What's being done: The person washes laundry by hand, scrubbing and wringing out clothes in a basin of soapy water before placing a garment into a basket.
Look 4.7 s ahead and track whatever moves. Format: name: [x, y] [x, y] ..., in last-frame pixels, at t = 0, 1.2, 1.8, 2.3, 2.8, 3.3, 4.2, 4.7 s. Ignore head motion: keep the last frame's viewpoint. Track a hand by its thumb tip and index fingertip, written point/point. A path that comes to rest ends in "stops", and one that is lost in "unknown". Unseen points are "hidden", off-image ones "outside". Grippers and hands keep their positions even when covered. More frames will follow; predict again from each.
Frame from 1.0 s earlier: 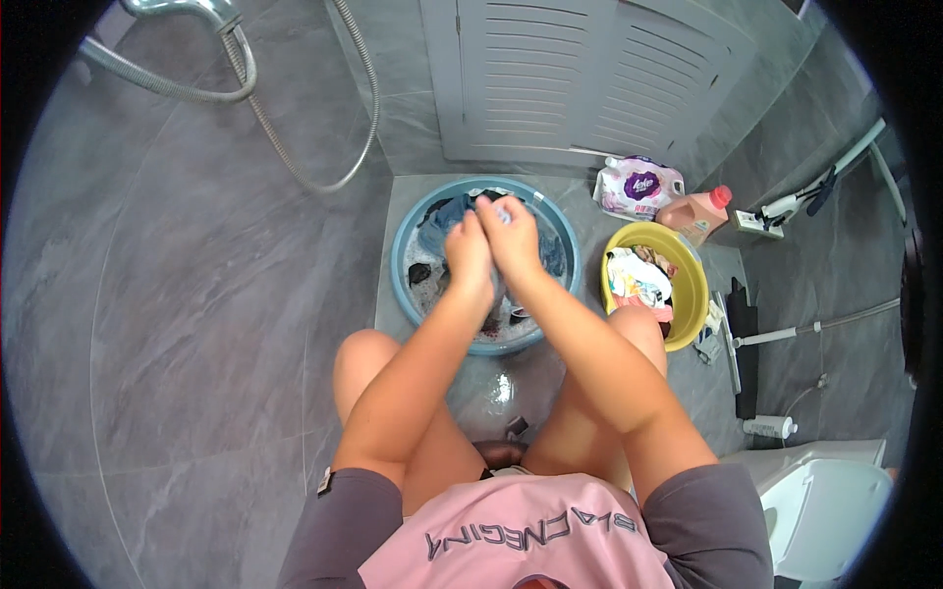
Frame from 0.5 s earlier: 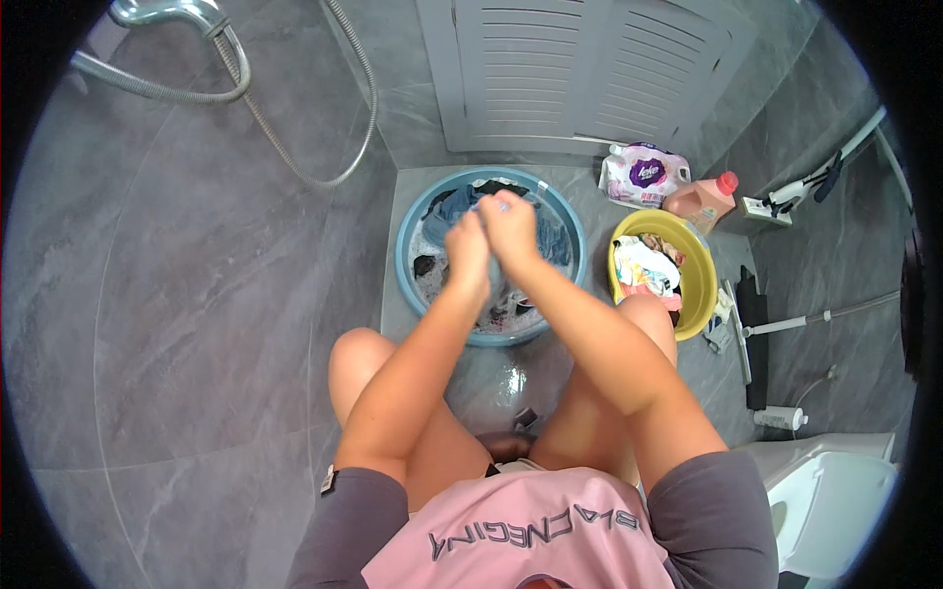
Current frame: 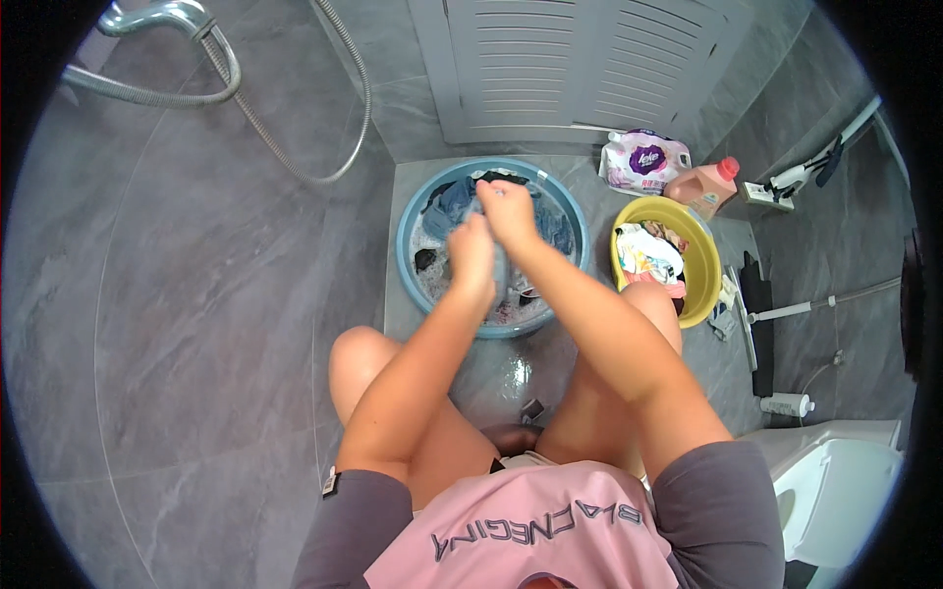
light blue wet garment: [494, 243] [445, 236] [485, 261] [488, 257] [497, 259] [503, 241] [464, 226] [476, 223]
left hand: [473, 214]/[487, 221] [423, 202]/[438, 210] [459, 213]/[480, 224] [462, 205]/[479, 212] [472, 213]/[490, 222] [490, 224]/[508, 241] [441, 209]/[463, 221] [451, 202]/[473, 213]
right hand: [478, 189]/[479, 204] [442, 241]/[448, 256] [477, 214]/[478, 228] [484, 202]/[485, 216] [490, 202]/[489, 215] [504, 195]/[500, 210] [471, 228]/[472, 243] [469, 230]/[477, 229]

